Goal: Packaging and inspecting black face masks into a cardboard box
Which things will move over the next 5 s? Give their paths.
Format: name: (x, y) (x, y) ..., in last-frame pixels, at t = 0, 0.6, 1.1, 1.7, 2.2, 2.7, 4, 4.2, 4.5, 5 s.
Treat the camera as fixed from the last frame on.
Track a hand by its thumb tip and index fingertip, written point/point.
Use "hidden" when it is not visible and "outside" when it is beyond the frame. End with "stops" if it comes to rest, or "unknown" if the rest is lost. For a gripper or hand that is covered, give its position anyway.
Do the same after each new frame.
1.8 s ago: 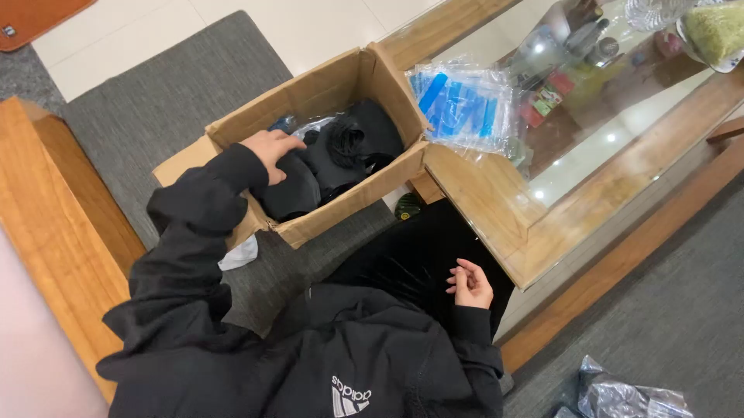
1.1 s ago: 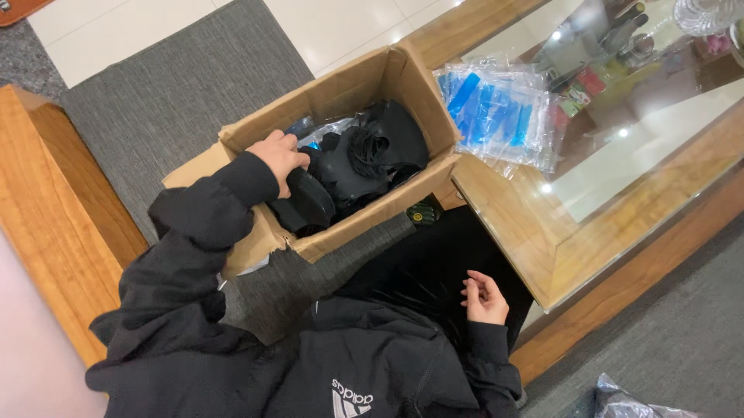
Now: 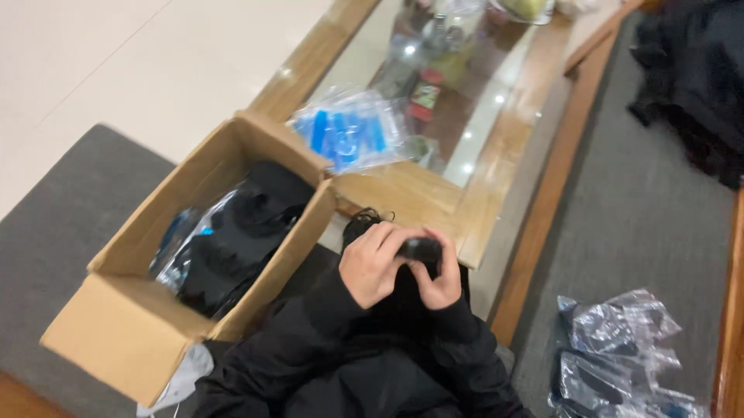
stack of black face masks: (416, 248) (453, 226) (447, 227) (409, 248) (404, 250) (403, 251) (396, 250) (400, 253) (404, 249) (405, 249)
black face mask: hidden hidden hidden hidden hidden hidden hidden (431, 243) (461, 235) (466, 238)
left hand: (408, 256)/(419, 232) (440, 231)/(447, 214) (435, 277)/(424, 258) (413, 259)/(405, 252) (415, 260)/(394, 256) (421, 262)/(387, 262) (418, 262)/(395, 256) (417, 265)/(407, 249) stops
right hand: (415, 256)/(431, 226) (453, 236)/(468, 217) (453, 243)/(472, 229) (421, 272)/(445, 248) (418, 272)/(425, 266) (424, 272)/(432, 252) (421, 272)/(422, 268) (438, 265)/(439, 258) (475, 249)/(479, 249) (474, 253)/(492, 247)

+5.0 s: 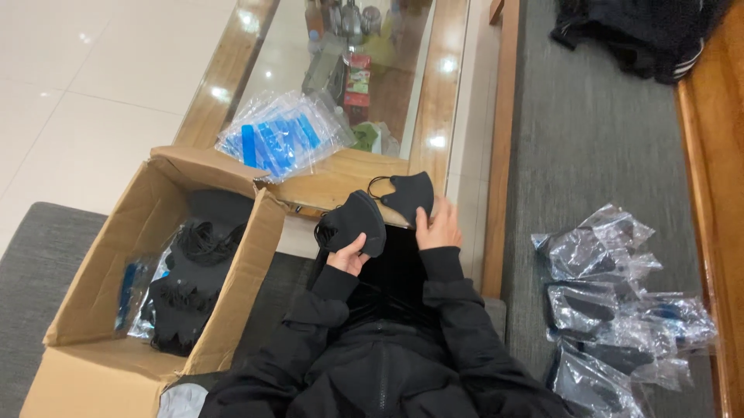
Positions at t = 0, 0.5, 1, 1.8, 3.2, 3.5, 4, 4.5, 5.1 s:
left hand: (371, 238)/(362, 227) (367, 232)/(358, 217) (368, 234)/(359, 221) (368, 236)/(356, 228) (356, 228)/(356, 225) (360, 229)/(358, 221) (367, 236)/(358, 225) (370, 236)/(357, 226) (366, 232)/(357, 230)
right hand: (422, 207)/(439, 197) (417, 215)/(423, 204) (374, 234)/(385, 205) (373, 235)/(377, 231) (423, 209)/(427, 208) (420, 207)/(439, 195) (387, 222)/(392, 210) (377, 233)/(385, 211) (378, 232)/(389, 208)

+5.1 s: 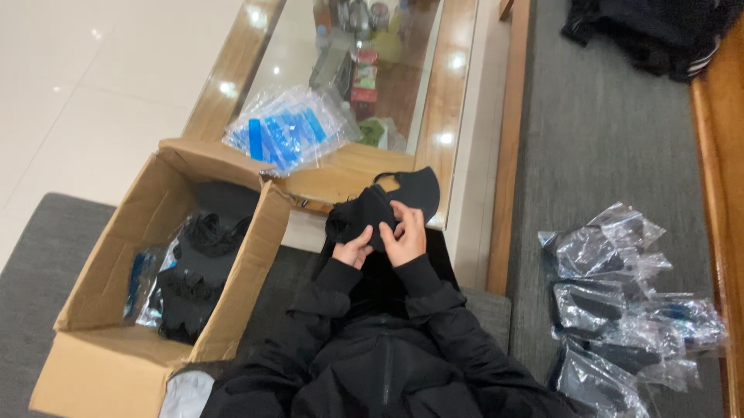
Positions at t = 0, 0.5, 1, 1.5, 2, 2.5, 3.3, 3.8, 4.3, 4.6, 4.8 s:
black face mask: hidden hidden (368, 201) (413, 187) (415, 190) stops
left hand: (369, 225)/(361, 223) (371, 228)/(360, 218) (371, 227)/(360, 212) (363, 224)/(358, 211) (368, 227)/(359, 210) (369, 230)/(359, 212) (368, 227)/(358, 212) (371, 230)/(361, 216) (371, 231)/(363, 222) (376, 235)/(368, 226) (373, 240)/(365, 231)
right hand: (381, 224)/(393, 200) (382, 224)/(387, 201) (377, 228)/(374, 222) (428, 203)/(429, 204) (427, 205)/(441, 198) (391, 197)/(400, 174) (373, 220)/(380, 190) stops

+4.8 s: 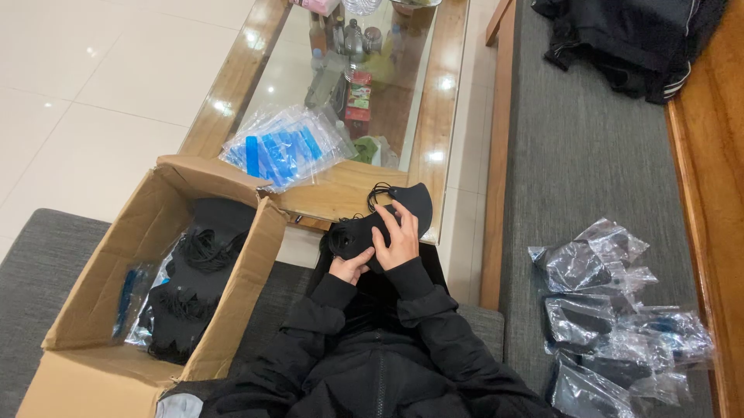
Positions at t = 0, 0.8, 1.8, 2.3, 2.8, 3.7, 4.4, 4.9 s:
left hand: (369, 254)/(361, 245) (371, 245)/(362, 234) (361, 239)/(355, 227) (367, 245)/(357, 229) (374, 244)/(364, 230) (389, 254)/(373, 244) (370, 243)/(358, 233) (359, 238)/(355, 232)
right hand: (374, 228)/(376, 206) (374, 234)/(382, 225) (418, 220)/(426, 214) (418, 220)/(433, 202) (383, 235)/(385, 209) (381, 228)/(384, 227) (379, 234)/(382, 226) (417, 217)/(418, 217)

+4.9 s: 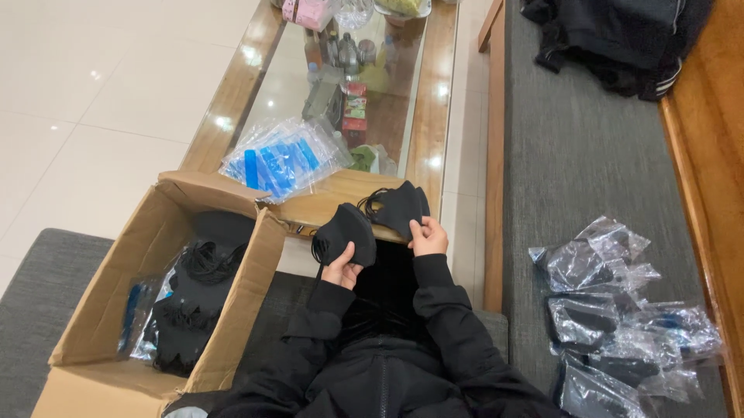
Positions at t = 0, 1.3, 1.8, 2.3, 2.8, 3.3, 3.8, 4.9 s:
stack of black face masks: (346, 236) (358, 243) (362, 247) (363, 255) (352, 239) (355, 238) (348, 238) (361, 246)
left hand: (355, 244)/(352, 238) (370, 253)/(364, 245) (379, 259)/(371, 252) (385, 264)/(373, 254) (368, 249)/(359, 242) (368, 257)/(361, 250) (358, 255)/(357, 252) (373, 258)/(364, 250)
right hand: (413, 221)/(415, 220) (377, 235)/(386, 217) (379, 238)/(387, 212) (387, 235)/(386, 234) (371, 249)/(374, 240) (380, 242)/(381, 236) (416, 222)/(418, 221) (401, 234)/(412, 210)

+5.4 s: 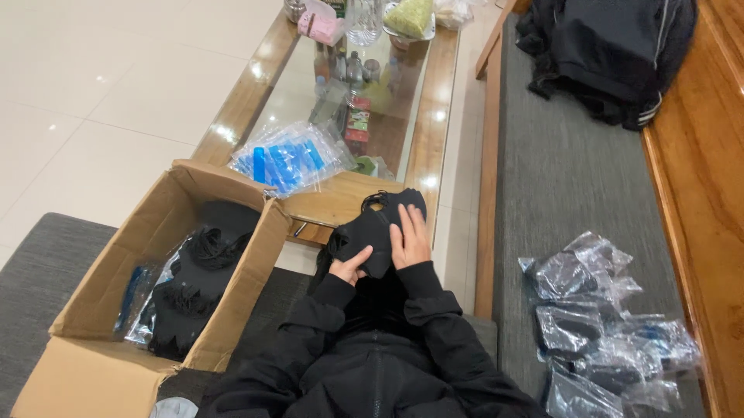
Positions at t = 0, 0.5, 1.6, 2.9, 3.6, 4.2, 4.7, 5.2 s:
stack of black face masks: (362, 240) (362, 245) (349, 240) (353, 245) (355, 247) (360, 256) (357, 256) (342, 242)
black face mask: hidden hidden (364, 233) (400, 218) stops
left hand: (374, 247)/(365, 240) (382, 257)/(369, 250) (365, 249)/(344, 239) (365, 254)/(345, 243) (368, 253)/(348, 240) (377, 267)/(363, 252) (376, 266)/(363, 253) (357, 246)/(345, 238)
right hand: (392, 226)/(400, 204) (379, 245)/(391, 214) (388, 237)/(389, 232) (385, 235)/(392, 213) (372, 248)/(385, 222) (377, 243)/(387, 217) (377, 240)/(379, 226) (365, 248)/(369, 245)

